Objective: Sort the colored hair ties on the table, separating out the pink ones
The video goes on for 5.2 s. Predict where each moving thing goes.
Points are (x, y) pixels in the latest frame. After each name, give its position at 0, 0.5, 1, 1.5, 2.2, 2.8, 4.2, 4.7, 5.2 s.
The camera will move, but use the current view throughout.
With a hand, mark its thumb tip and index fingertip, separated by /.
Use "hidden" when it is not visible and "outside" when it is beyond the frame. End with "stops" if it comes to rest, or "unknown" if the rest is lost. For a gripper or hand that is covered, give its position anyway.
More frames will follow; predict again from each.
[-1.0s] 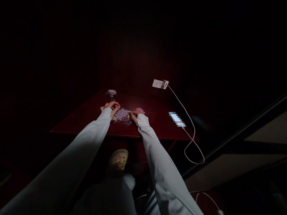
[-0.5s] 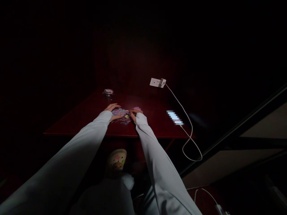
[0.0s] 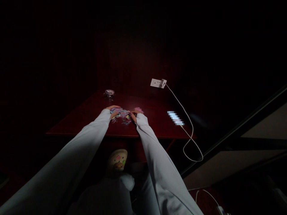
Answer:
left hand: (119, 113)/(120, 108) (119, 104)/(118, 106) (119, 108)/(118, 107) (117, 107)/(119, 107) (116, 107)/(118, 107) (106, 103)/(107, 101) (116, 113)/(111, 112) (112, 108)/(114, 109) (114, 111)/(115, 111)
right hand: (130, 113)/(128, 113) (130, 113)/(128, 114) (129, 113)/(128, 114) (130, 113)/(128, 114) (129, 114)/(129, 112) (125, 115)/(127, 111) (125, 110)/(122, 113) (132, 107)/(125, 112) (134, 106)/(127, 111)

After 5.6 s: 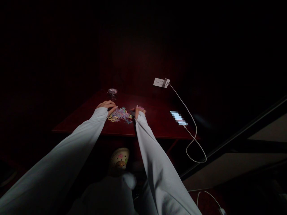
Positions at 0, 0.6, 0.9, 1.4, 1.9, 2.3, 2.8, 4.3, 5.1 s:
right hand: (135, 106)/(129, 111) (123, 112)/(122, 110) (123, 111)/(123, 112) (124, 111)/(123, 114) (126, 111)/(124, 113) (129, 109)/(127, 111) (128, 109)/(126, 111) (137, 111)/(138, 109) (136, 110)/(135, 108)

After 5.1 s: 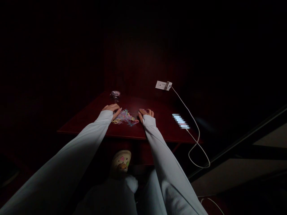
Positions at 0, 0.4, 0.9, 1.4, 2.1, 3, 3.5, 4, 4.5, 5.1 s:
left hand: (120, 108)/(120, 111) (119, 108)/(119, 111) (119, 108)/(119, 112) (119, 108)/(119, 112) (120, 110)/(117, 109) (125, 119)/(121, 112) (123, 117)/(122, 114) (121, 111)/(121, 112) (119, 107)/(118, 108) (120, 109)/(119, 108)
right hand: (138, 113)/(137, 110) (154, 110)/(149, 110) (146, 109)/(143, 115) (140, 112)/(139, 113) (137, 116)/(136, 114) (138, 114)/(134, 113) stops

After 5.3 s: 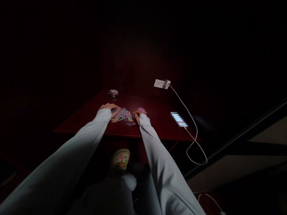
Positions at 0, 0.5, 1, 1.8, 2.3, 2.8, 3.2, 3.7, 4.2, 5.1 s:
left hand: (119, 110)/(119, 109) (123, 118)/(121, 110) (119, 111)/(119, 109) (117, 109)/(119, 107) (116, 110)/(119, 106) (115, 109)/(116, 107) (114, 109)/(115, 110) (116, 107)/(118, 108) (116, 107)/(114, 109) (121, 116)/(121, 110)
right hand: (135, 114)/(132, 114) (135, 114)/(132, 114) (135, 114)/(132, 114) (134, 114)/(131, 114) (134, 114)/(132, 114) (134, 114)/(132, 115) (134, 114)/(131, 115) (134, 114)/(131, 115) (131, 115)/(128, 115) (127, 114)/(121, 116)

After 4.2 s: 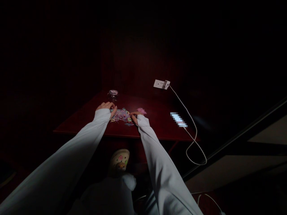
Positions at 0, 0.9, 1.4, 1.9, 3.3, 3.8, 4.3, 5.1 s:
left hand: (115, 107)/(114, 109) (121, 116)/(121, 110) (117, 110)/(117, 108) (115, 107)/(116, 106) (122, 116)/(124, 113) (116, 105)/(119, 107) (115, 103)/(118, 111) (111, 99)/(117, 110)
right hand: (131, 115)/(128, 115) (127, 114)/(120, 116) (132, 112)/(127, 113) stops

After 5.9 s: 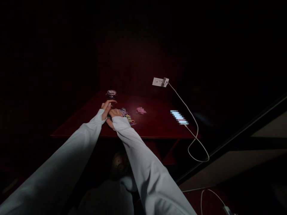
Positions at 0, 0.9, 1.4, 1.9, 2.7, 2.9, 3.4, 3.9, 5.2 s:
bunch of multicolored hair ties: (124, 115) (124, 115) (124, 115) (124, 115) (119, 116) stops
pink hair tie: hidden hidden (109, 114) (114, 110) (128, 111) hidden hidden hidden hidden
left hand: (109, 102)/(115, 102) (107, 101)/(116, 106) (101, 96)/(113, 106) unknown
right hand: (107, 119)/(104, 115) (105, 122)/(103, 122) (107, 117)/(106, 119) (117, 108)/(113, 111) (131, 109)/(126, 112) (130, 111)/(126, 113) (129, 112)/(126, 113) (128, 113)/(125, 114) (127, 114)/(125, 114)

